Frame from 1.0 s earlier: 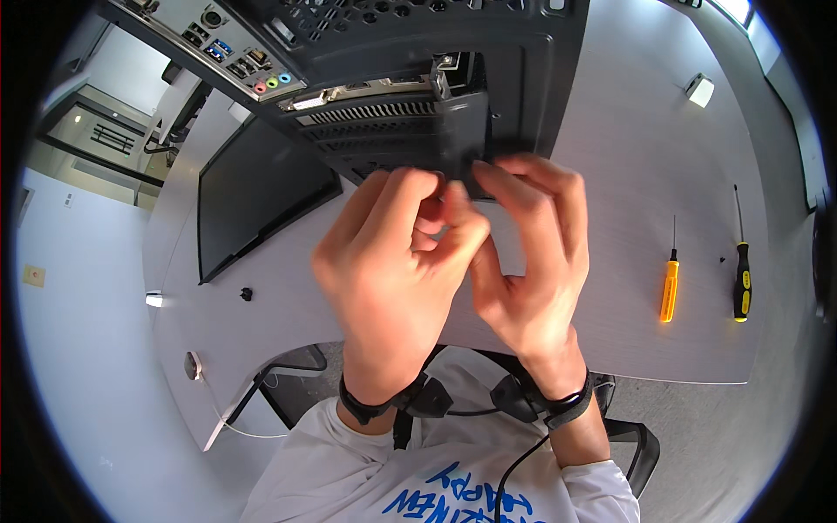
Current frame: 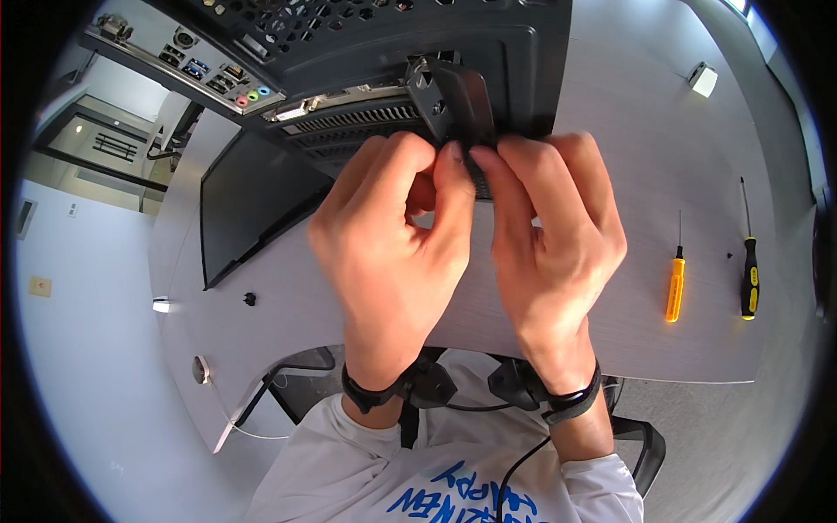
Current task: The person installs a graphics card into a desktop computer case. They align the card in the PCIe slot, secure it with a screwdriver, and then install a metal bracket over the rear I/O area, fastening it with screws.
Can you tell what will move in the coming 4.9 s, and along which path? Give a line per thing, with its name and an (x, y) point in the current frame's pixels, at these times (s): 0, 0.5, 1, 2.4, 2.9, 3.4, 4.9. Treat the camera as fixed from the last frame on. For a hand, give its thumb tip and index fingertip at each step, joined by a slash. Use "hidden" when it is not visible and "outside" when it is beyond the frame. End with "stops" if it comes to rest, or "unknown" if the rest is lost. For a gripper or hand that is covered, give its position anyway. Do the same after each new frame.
dark metal bracket: (455, 107) (453, 103) (463, 100) (461, 93) (466, 93) (472, 94) (523, 65)
left hand: (448, 154)/(431, 184) (446, 151)/(427, 180) (450, 153)/(433, 174) (464, 143)/(448, 175) (454, 151)/(444, 161) (457, 154)/(447, 168) (522, 118)/(499, 153)
right hand: (492, 164)/(502, 151) (498, 152)/(508, 154) (522, 141)/(564, 157) (495, 129)/(548, 125) (494, 134)/(546, 131) (496, 137)/(535, 119) (554, 164)/(593, 98)

